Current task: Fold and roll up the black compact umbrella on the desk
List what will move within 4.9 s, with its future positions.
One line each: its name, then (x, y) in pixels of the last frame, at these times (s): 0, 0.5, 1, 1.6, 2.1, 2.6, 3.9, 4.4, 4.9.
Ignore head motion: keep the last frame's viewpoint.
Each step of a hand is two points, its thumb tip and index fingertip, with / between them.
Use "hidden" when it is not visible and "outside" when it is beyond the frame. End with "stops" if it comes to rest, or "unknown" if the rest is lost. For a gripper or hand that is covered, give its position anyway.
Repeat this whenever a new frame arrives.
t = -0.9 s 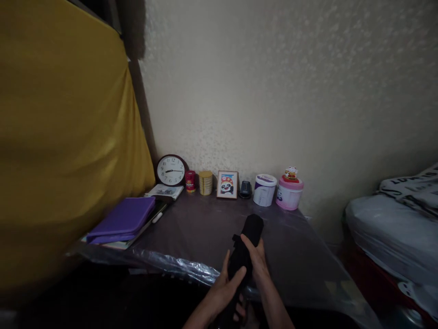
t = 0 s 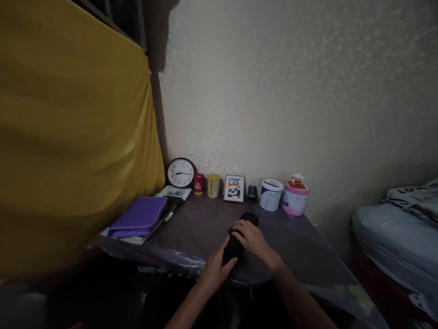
black compact umbrella: (237, 242) (237, 235) (237, 233) (238, 239) stops
left hand: (235, 259)/(229, 237) (232, 251)/(228, 231) (231, 250)/(234, 234) (230, 255)/(231, 239) (232, 254)/(234, 238) (234, 253)/(234, 237) (234, 254)/(234, 237) (229, 257)/(223, 238) (223, 266)/(228, 241)
right hand: (235, 233)/(232, 232) (237, 228)/(237, 231) (240, 228)/(240, 233) (234, 232)/(234, 235) (236, 230)/(232, 236) (241, 230)/(236, 233) (239, 233)/(235, 232) (238, 234)/(233, 227) (241, 232)/(241, 234)

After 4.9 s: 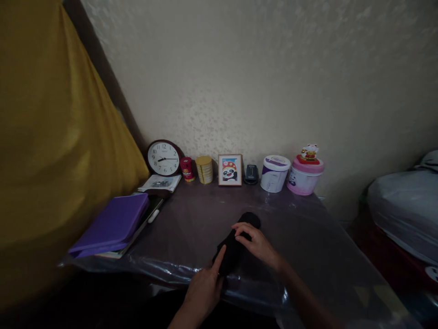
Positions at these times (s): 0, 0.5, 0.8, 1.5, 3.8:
black compact umbrella: (235, 244) (237, 245) (234, 249) (233, 238) (247, 243)
left hand: (218, 279)/(223, 246) (223, 278)/(220, 247) (214, 263)/(208, 253) (212, 265)/(209, 251) (233, 280)/(225, 255)
right hand: (237, 237)/(237, 239) (257, 251)/(244, 251) (272, 248)/(262, 249) (281, 257)/(273, 259) (288, 266)/(291, 273)

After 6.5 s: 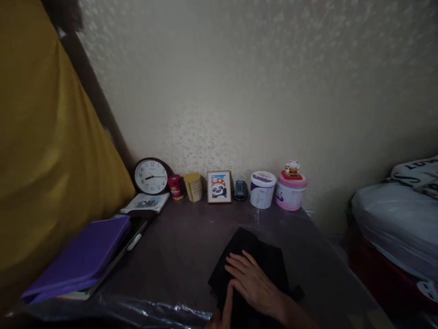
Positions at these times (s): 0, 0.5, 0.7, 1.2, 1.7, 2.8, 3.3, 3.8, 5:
right hand: (234, 282)/(223, 270) (235, 245)/(230, 241) (237, 237)/(233, 240) (274, 237)/(272, 233) (275, 298)/(277, 282) (221, 278)/(219, 258) (213, 284)/(210, 279) (234, 281)/(223, 276) (285, 263)/(281, 263)

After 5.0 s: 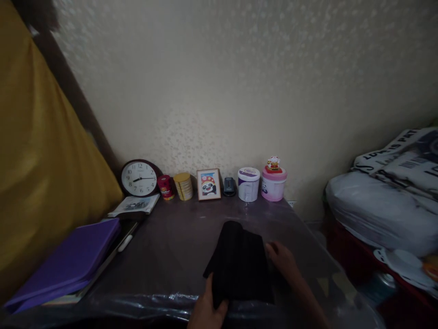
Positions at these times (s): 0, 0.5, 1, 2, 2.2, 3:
black compact umbrella: (237, 263) (235, 261) (231, 261) (230, 258) (230, 257) (231, 261)
right hand: (268, 244)/(265, 245) (259, 259)/(258, 260) (233, 250)/(234, 236) (206, 253)/(206, 265) (209, 257)/(205, 265) (221, 228)/(216, 231)

